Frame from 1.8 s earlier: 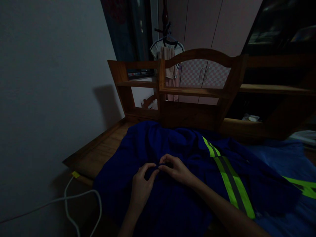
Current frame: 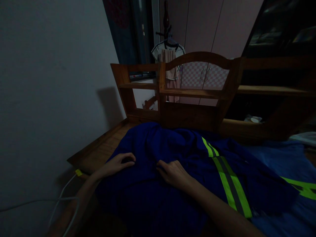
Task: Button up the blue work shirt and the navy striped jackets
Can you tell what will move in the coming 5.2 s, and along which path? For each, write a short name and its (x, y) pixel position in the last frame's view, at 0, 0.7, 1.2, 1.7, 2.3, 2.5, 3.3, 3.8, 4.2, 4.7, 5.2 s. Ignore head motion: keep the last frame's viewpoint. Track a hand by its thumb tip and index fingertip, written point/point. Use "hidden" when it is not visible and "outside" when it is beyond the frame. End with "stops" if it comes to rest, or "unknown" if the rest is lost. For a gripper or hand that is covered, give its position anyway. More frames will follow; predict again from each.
left hand: (134, 163)/(135, 163) (135, 162)/(136, 160) (138, 163)/(137, 161) (136, 165)/(135, 163) (137, 160)/(136, 159) (137, 160)/(136, 159) (139, 160)/(139, 158) (142, 160)/(140, 159) (130, 162)/(124, 158) unknown

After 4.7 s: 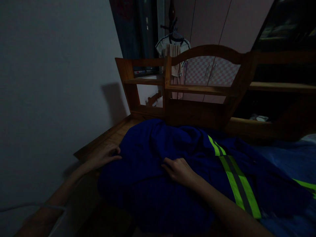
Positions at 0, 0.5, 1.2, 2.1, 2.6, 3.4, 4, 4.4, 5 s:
navy jacket with reflective stripes: (190, 172) (190, 173) (189, 173) (190, 173) (190, 173) (190, 173) (190, 174) (191, 173) (181, 175)

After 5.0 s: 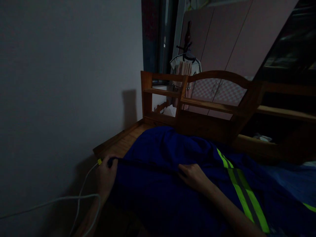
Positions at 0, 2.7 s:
navy jacket with reflective stripes: (194, 181) (147, 135)
left hand: (116, 158)/(117, 157) (142, 131)/(142, 131)
right hand: (181, 173)/(181, 173) (169, 160)/(169, 154)

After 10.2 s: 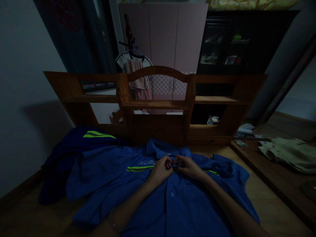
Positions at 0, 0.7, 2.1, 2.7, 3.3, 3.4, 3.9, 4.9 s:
blue work shirt: (168, 194) (169, 195) (170, 197) (169, 198) (170, 197) (170, 197) (169, 197) (171, 202)
left hand: (171, 168)/(173, 164) (175, 171)/(175, 169) (172, 169)/(174, 168) (173, 163)/(173, 161) (174, 167)/(175, 159) (173, 165)/(174, 160) (172, 165)/(173, 162) (176, 172)/(175, 169)

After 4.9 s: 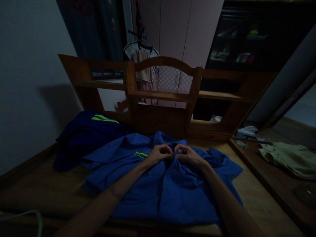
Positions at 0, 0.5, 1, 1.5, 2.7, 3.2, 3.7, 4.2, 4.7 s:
left hand: (173, 157)/(172, 154) (172, 151)/(172, 151) (171, 150)/(172, 148) (170, 150)/(171, 149) (173, 155)/(173, 151) (169, 157)/(174, 153) (171, 152)/(171, 149) (173, 157)/(172, 154) (173, 157)/(173, 154)

